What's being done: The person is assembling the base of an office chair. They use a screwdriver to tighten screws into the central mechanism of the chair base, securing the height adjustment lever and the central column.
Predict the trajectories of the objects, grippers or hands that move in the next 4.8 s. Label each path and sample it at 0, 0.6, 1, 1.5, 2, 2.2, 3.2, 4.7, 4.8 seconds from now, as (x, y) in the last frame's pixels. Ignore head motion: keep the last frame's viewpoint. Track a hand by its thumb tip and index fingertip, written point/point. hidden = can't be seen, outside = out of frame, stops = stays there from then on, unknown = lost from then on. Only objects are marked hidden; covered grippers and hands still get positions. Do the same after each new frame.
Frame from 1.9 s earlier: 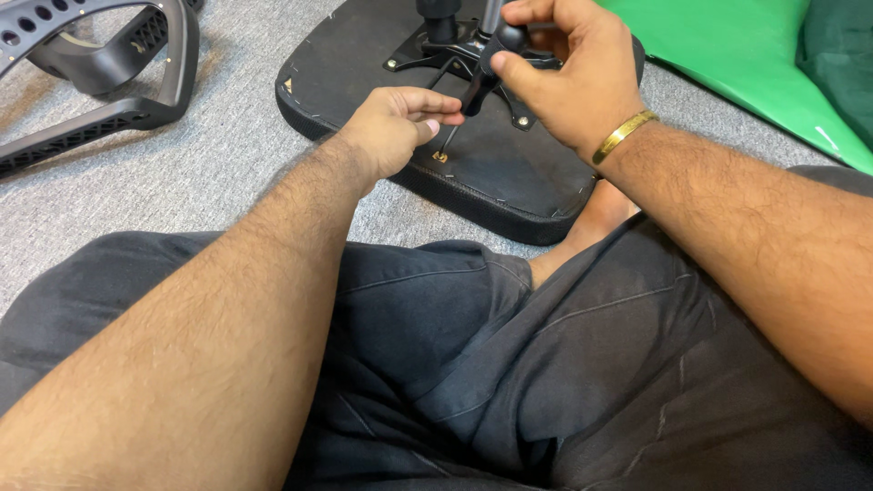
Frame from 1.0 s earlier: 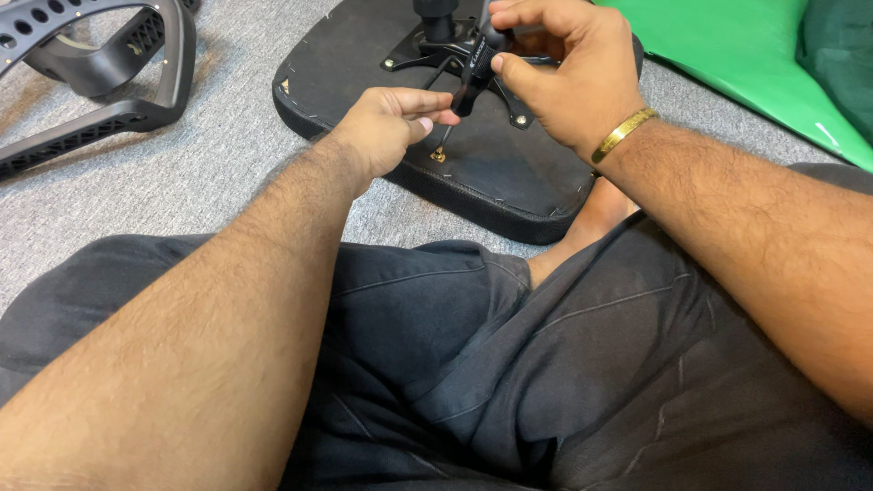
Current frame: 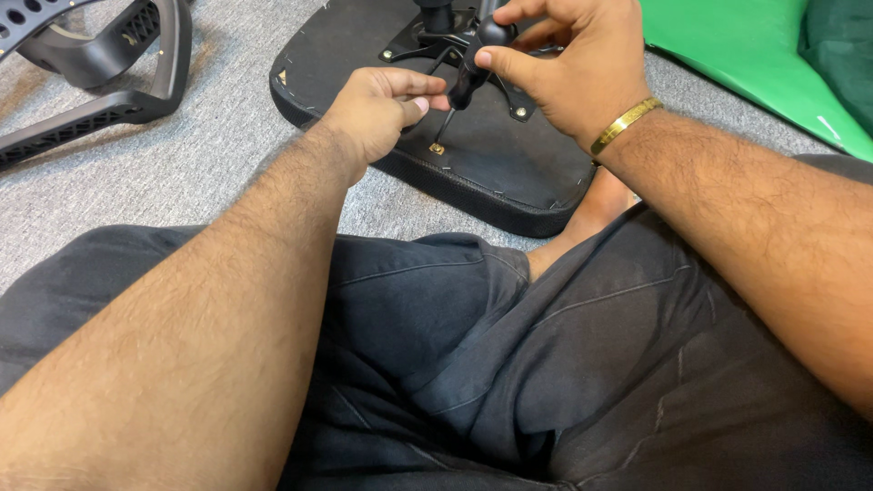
right hand: (493, 59)/(503, 21) (487, 58)/(506, 23) (490, 59)/(512, 31) (489, 55)/(513, 35) (489, 59)/(511, 33) (488, 57)/(512, 33) (489, 56)/(488, 21) (509, 50)/(508, 3) (504, 50)/(507, 7)

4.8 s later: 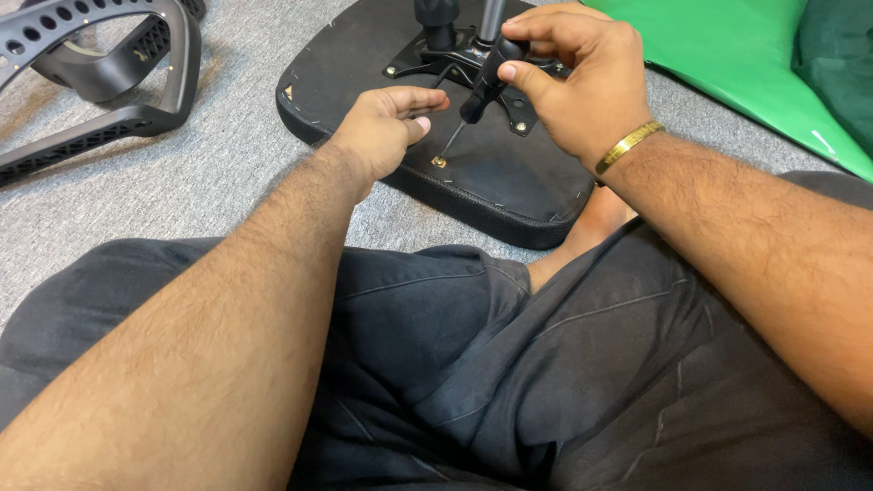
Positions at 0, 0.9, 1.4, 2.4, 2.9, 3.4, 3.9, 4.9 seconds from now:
black-handled screwdriver: (482, 93) (481, 96) (469, 93) (458, 96) (462, 92) stops
right hand: (506, 71)/(509, 30) (502, 71)/(511, 33) (476, 80)/(492, 34) (462, 72)/(464, 31) (486, 63)/(463, 24) (484, 60)/(485, 22) (489, 63)/(484, 21) (485, 54)/(485, 15)

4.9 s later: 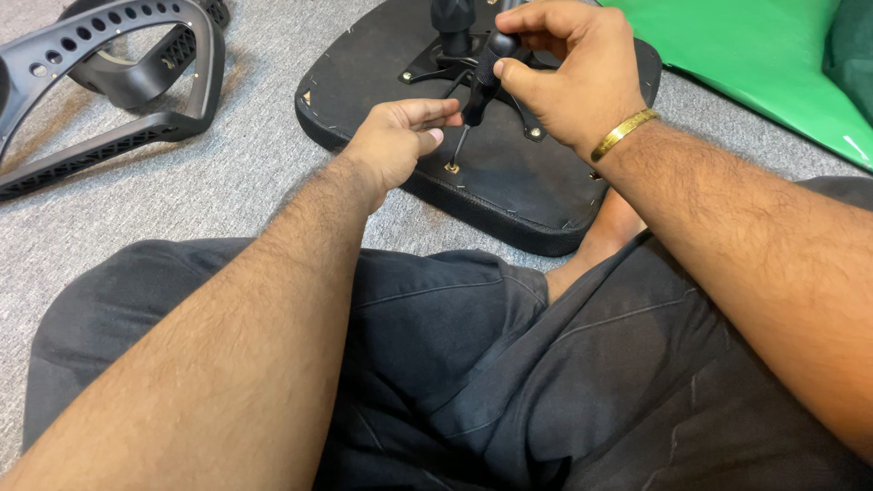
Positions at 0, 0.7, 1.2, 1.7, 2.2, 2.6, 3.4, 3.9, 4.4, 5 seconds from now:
right hand: (500, 63)/(500, 25) (488, 69)/(509, 41) (492, 69)/(508, 41) (496, 64)/(498, 23) (494, 62)/(494, 25) (499, 62)/(495, 13) (481, 76)/(492, 42) (479, 75)/(492, 40) (479, 75)/(496, 48) (478, 76)/(492, 48)

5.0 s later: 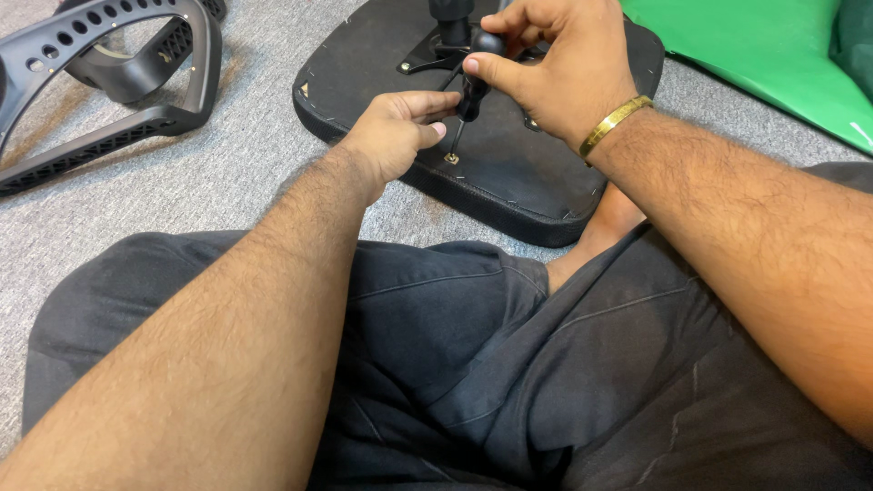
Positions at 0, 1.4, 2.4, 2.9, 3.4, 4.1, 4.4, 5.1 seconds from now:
black-handled screwdriver: (473, 94) (481, 91) (492, 95) (484, 96) (480, 99) (461, 104) (430, 100) (443, 85)
left hand: (441, 128)/(457, 98) (440, 131)/(458, 104) (416, 116)/(429, 94) (391, 171)/(401, 176) (412, 135)/(409, 107) (456, 134)/(460, 110) (433, 119)/(438, 92) (436, 104)/(441, 50)
right hand: (479, 64)/(494, 34) (494, 68)/(498, 31) (514, 62)/(503, 33) (508, 69)/(496, 39) (503, 75)/(485, 44) (484, 78)/(479, 40) (537, 91)/(541, 73) (474, 162)/(457, 148)

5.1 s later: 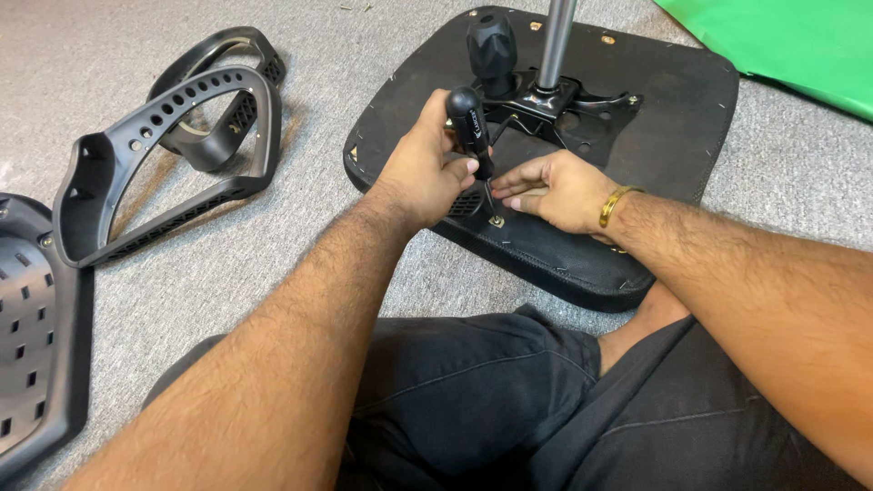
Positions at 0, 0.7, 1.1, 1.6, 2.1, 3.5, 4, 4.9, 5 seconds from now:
black-handled screwdriver: (476, 143) (477, 144) (479, 151) (484, 146) (486, 142) (489, 142) stops
left hand: (470, 163)/(472, 108) (469, 161)/(466, 101) (484, 110)/(490, 72) (490, 115)/(491, 83) (501, 110)/(507, 71) (506, 105)/(491, 78) (520, 112)/(507, 82) (500, 116)/(504, 83) (504, 116)/(496, 84)
right hand: (514, 206)/(496, 191) (485, 188)/(493, 163) (478, 188)/(501, 173) (473, 171)/(493, 152) (474, 173)/(488, 161) (481, 169)/(493, 148) (480, 172)/(488, 147) stops

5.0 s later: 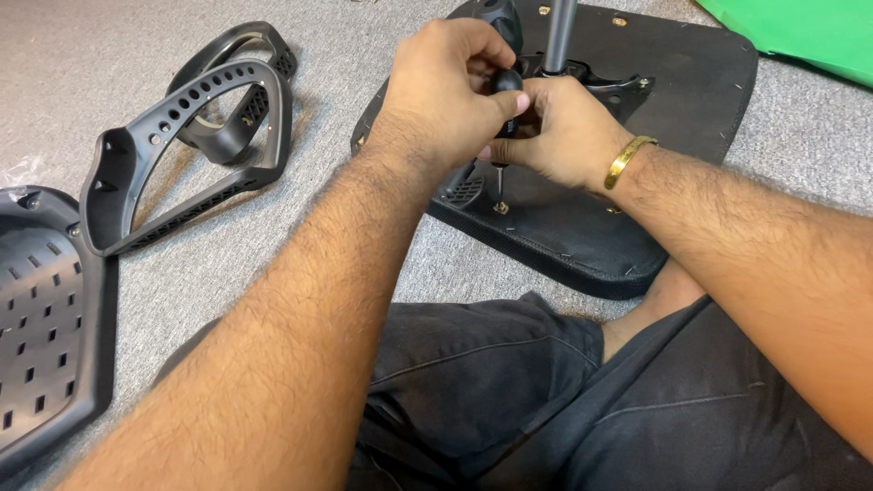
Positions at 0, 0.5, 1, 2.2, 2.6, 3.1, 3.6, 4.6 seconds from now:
left hand: (515, 98)/(506, 64) (523, 96)/(515, 41) (512, 95)/(499, 48) (531, 83)/(511, 39) (531, 72)/(516, 33) (520, 82)/(510, 42) (527, 82)/(501, 32) (528, 85)/(505, 50)

